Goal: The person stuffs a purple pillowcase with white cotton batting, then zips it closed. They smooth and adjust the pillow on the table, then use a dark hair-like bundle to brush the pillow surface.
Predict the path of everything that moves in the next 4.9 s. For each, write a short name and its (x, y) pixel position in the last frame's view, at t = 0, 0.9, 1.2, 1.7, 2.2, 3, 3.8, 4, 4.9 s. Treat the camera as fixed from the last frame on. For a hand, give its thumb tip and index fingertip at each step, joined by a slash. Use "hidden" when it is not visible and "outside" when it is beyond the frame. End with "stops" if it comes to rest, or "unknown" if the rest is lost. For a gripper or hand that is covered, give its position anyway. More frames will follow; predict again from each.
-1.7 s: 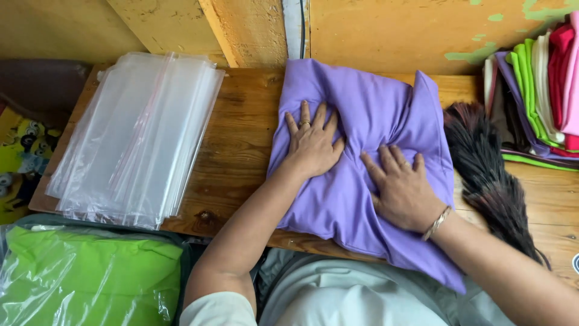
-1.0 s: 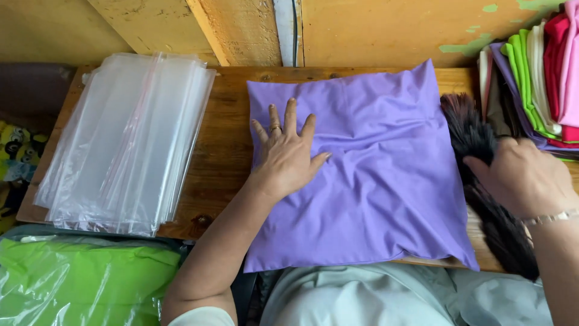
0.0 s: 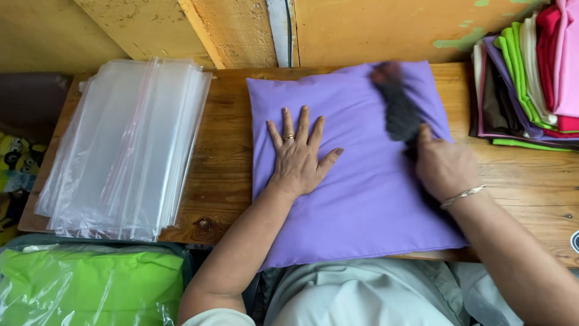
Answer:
purple pillow: (353, 165) (360, 168) (360, 166) (365, 166) (363, 164) (359, 165) (362, 168) (366, 169) (414, 103)
dark feather duster: (412, 136) (448, 127) (394, 156) (349, 184) (336, 154) (414, 154) (473, 142) (471, 136) (506, 222)
left hand: (341, 153)/(321, 118) (339, 153)/(310, 107) (336, 155)/(307, 110) (330, 161)/(291, 106) (326, 162)/(290, 105) (329, 156)/(307, 109) (327, 141)/(313, 122) (308, 128)/(268, 111) (308, 168)/(309, 156)
right hand: (425, 151)/(422, 133) (448, 155)/(452, 126) (414, 187)/(407, 157) (372, 205)/(356, 174) (367, 176)/(358, 147) (436, 178)/(426, 150) (482, 152)/(488, 151) (454, 139)/(476, 143) unknown

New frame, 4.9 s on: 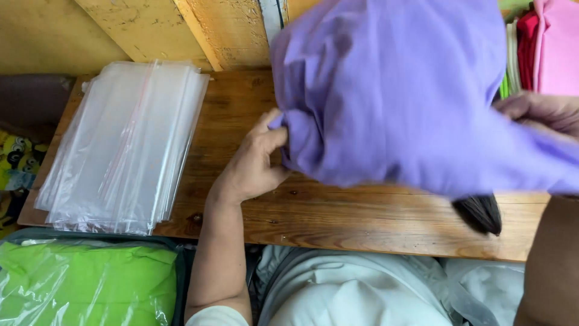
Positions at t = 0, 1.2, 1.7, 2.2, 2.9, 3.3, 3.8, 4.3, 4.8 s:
purple pillow: (394, 100) (366, 152) (369, 152) (365, 150) (370, 153) (368, 150) (367, 147) (368, 149) (371, 153)
dark feather duster: (478, 210) (371, 152) (325, 183) (322, 153) (435, 116) (392, 149) (394, 151) (412, 147) (441, 127)
left hand: (296, 162)/(296, 150) (360, 203)/(356, 176) (356, 206)/(358, 173) (359, 207)/(351, 185) (362, 206)/(359, 165) (361, 205)/(354, 173) (351, 214)/(318, 150) (357, 200)/(334, 147) (360, 200)/(344, 154)

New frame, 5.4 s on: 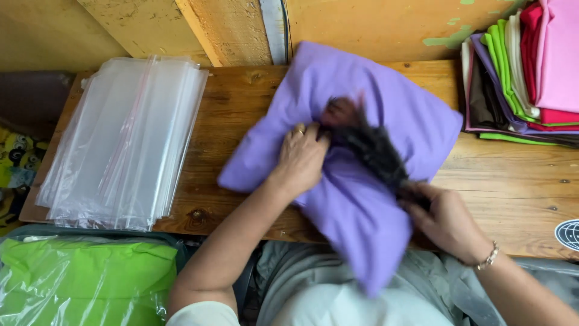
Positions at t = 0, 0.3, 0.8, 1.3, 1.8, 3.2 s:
purple pillow: (348, 154) (332, 151) (357, 171) (352, 166) stops
dark feather duster: (382, 161) (396, 155) (395, 146) (370, 160) (363, 152) (384, 149)
left hand: (320, 153)/(325, 140) (319, 139)/(319, 116) (372, 211)/(372, 169) (370, 203)/(349, 137) (362, 185)/(339, 134) (371, 191)/(369, 151)
right hand: (407, 206)/(398, 188) (414, 204)/(413, 191) (421, 161)/(405, 140) (395, 169)/(383, 159) (389, 165)/(376, 143) (416, 165)/(402, 144)

